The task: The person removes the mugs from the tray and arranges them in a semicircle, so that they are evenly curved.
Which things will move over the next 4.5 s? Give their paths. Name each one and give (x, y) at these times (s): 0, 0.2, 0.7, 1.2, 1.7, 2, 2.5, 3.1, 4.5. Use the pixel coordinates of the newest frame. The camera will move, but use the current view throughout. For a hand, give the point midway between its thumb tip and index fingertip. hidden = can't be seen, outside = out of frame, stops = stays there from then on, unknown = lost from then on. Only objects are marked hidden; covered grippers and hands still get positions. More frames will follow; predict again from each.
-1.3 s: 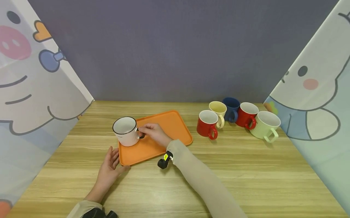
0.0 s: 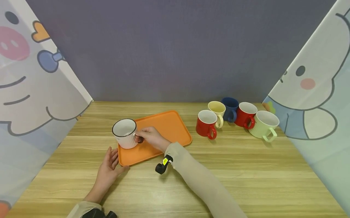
white mug with black rim and handle: (126, 134) (128, 134) (141, 128) (150, 123) (162, 120) (171, 118) (188, 116) (209, 116) (248, 129)
right hand: (132, 138) (135, 137) (148, 131) (160, 126) (173, 123) (183, 122) (202, 121) (226, 122) (267, 139)

